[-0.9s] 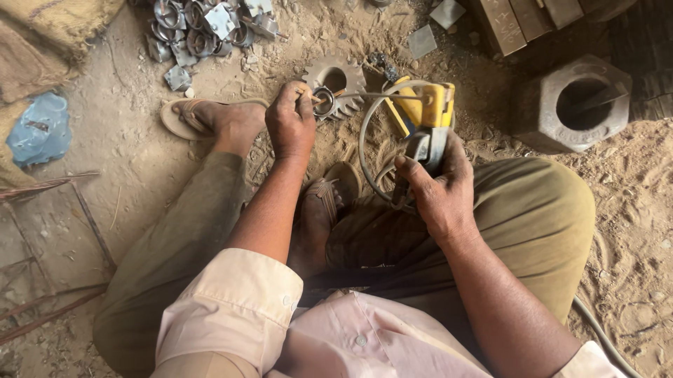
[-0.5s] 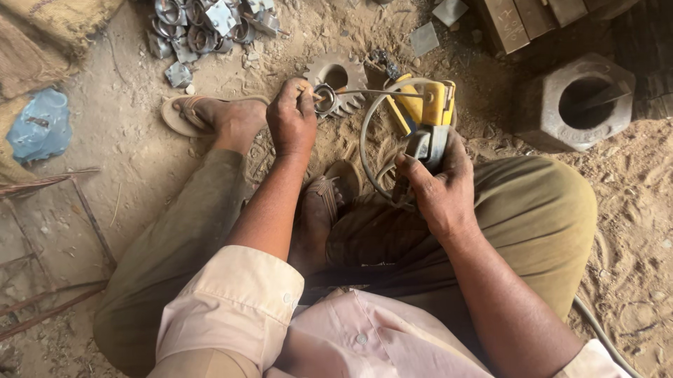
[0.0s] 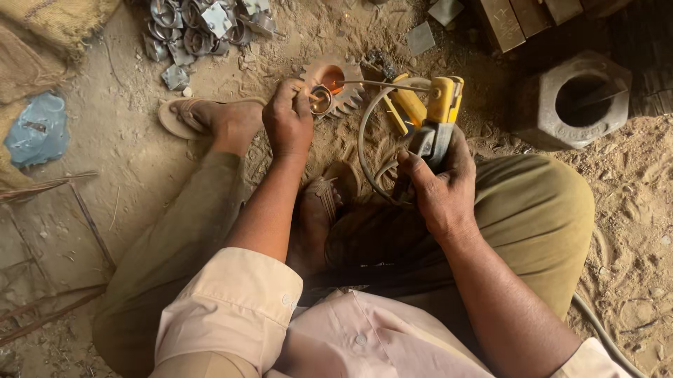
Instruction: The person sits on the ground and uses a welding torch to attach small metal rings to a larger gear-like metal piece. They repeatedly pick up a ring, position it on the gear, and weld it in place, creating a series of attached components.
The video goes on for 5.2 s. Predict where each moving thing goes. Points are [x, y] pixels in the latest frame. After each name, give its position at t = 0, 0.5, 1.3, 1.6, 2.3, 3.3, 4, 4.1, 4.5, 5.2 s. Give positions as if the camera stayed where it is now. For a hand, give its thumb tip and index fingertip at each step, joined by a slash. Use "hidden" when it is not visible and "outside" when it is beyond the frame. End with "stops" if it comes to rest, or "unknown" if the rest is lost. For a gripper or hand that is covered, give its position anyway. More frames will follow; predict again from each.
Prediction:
yellow electrode holder with welding rod: [442, 107] [438, 107] [443, 106] [444, 106] [443, 102] [443, 98] [289, 242] [283, 245] [284, 241] [285, 238]
thin brown stick: [311, 97] [314, 96] [314, 97] hidden hidden [313, 95] [205, 237] [205, 235] [182, 248] [188, 250]
left hand: [304, 89]/[299, 84] [303, 91]/[303, 85] [304, 91]/[303, 85] [300, 92]/[302, 80] [304, 87]/[306, 83] [302, 87]/[301, 83] [193, 232]/[190, 229] [193, 232]/[190, 228] [169, 247]/[169, 240] [174, 247]/[175, 241]
right hand: [406, 154]/[426, 124] [404, 151]/[423, 123] [408, 151]/[426, 122] [408, 153]/[422, 129] [410, 150]/[423, 125] [405, 151]/[428, 117] [317, 262]/[290, 227] [313, 264]/[283, 230] [312, 261]/[284, 228] [309, 257]/[286, 225]

